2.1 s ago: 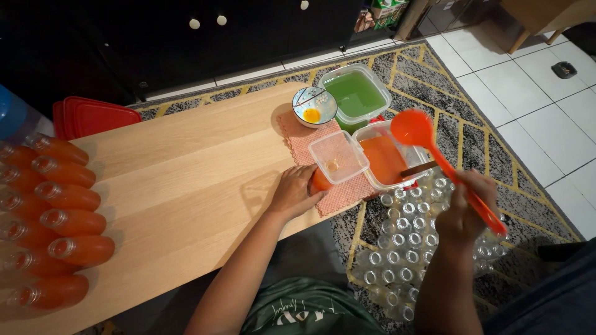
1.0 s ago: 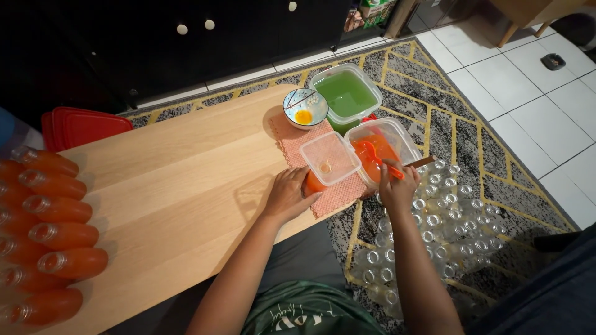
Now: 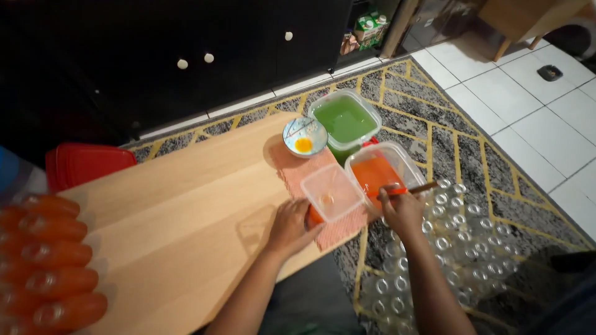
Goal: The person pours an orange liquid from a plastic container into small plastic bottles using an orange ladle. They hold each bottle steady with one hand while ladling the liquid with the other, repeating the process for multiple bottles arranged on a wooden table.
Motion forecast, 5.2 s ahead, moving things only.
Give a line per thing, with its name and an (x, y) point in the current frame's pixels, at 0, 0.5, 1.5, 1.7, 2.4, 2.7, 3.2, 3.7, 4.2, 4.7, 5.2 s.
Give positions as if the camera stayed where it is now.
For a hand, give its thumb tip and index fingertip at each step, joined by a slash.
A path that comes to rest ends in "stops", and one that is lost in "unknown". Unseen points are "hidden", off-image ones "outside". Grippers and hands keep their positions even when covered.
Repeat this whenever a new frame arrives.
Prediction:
orange plastic ladle: (386, 191) (380, 208) (365, 174) (374, 181) (387, 176) (378, 178) (372, 179) (376, 176) (383, 173) (409, 167) (384, 180)
left hand: (322, 229)/(313, 203) (327, 241)/(319, 222) (317, 212)/(305, 189) (317, 212)/(307, 188) (316, 215)/(307, 192) (318, 213)/(307, 192) (322, 212)/(310, 184) (319, 213)/(310, 187) (318, 211)/(309, 187) (320, 211)/(311, 185) (323, 209)/(312, 182)
right hand: (377, 189)/(382, 194) (376, 211)/(375, 212) (365, 174)/(366, 173) (379, 181)/(377, 183) (391, 188)/(387, 183) (383, 191)/(379, 182) (374, 183)/(374, 181) (383, 183)/(381, 180) (396, 178)/(391, 176) (438, 174)/(425, 172) (410, 194)/(403, 187)

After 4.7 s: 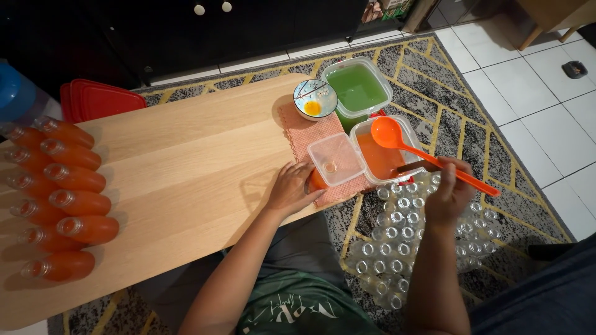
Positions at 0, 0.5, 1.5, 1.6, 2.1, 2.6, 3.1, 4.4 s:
orange plastic ladle: (421, 154) (393, 166) (417, 153) (412, 154) (397, 160) (388, 162) (393, 159) (406, 162)
right hand: (451, 164)/(437, 162) (419, 182)/(412, 175) (443, 167)/(434, 159) (430, 163)/(422, 158) (397, 171)/(399, 162) (393, 171)/(391, 164) (402, 168)/(399, 161) (440, 175)/(424, 167)

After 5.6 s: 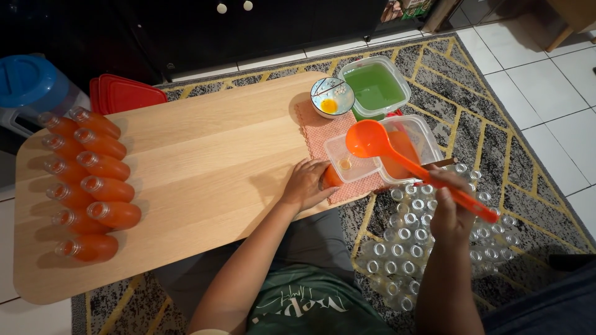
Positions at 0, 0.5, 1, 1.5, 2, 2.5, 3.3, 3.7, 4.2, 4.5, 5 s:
orange plastic ladle: (408, 164) (416, 157) (417, 161) (395, 165) (411, 159) (418, 161) (436, 159) (424, 169) (397, 171) (395, 172) (409, 162)
right hand: (443, 188)/(433, 178) (423, 165)/(422, 160) (418, 170)/(421, 164) (400, 171)/(399, 167) (422, 167)/(417, 162) (435, 165)/(428, 161) (462, 169)/(449, 162) (459, 184)/(442, 177) (420, 188)/(412, 181) (417, 193)/(409, 184) (442, 188)/(430, 178)

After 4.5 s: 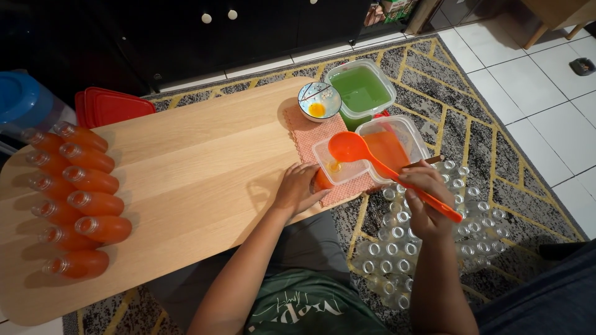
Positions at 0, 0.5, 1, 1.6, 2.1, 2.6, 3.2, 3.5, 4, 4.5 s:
orange plastic ladle: (384, 169) (398, 159) (411, 155) (399, 161) (390, 162) (402, 155) (401, 158) (406, 157) (420, 155) (390, 167)
right hand: (407, 189)/(398, 181) (431, 183)/(419, 174) (418, 163)/(418, 157) (401, 169)/(401, 163) (398, 165)/(398, 162) (412, 164)/(409, 158) (418, 163)/(412, 160) (425, 162)/(417, 158) (451, 165)/(437, 159) (418, 181)/(405, 173)

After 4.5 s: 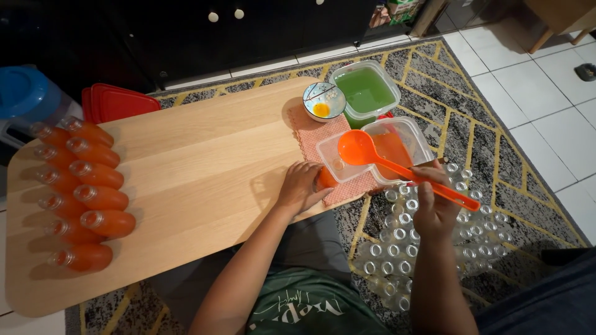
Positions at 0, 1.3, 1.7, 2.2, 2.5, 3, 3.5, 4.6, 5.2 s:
orange plastic ladle: (395, 167) (414, 155) (409, 163) (392, 164) (399, 161) (403, 163) (420, 157) (386, 170) (423, 151)
right hand: (424, 181)/(411, 173) (432, 166)/(427, 160) (410, 171)/(412, 164) (399, 171)/(398, 165) (408, 167)/(405, 163) (418, 167)/(411, 162) (443, 163)/(432, 157) (413, 192)/(404, 183) (447, 167)/(442, 158)

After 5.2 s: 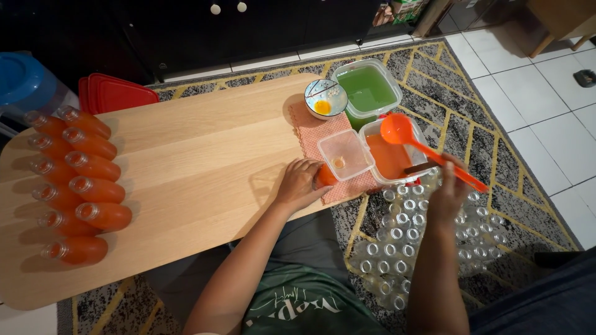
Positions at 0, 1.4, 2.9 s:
orange plastic ladle: (425, 150) (408, 157) (391, 165)
right hand: (447, 166)/(443, 157) (421, 163)/(417, 157) (419, 187)/(409, 176)

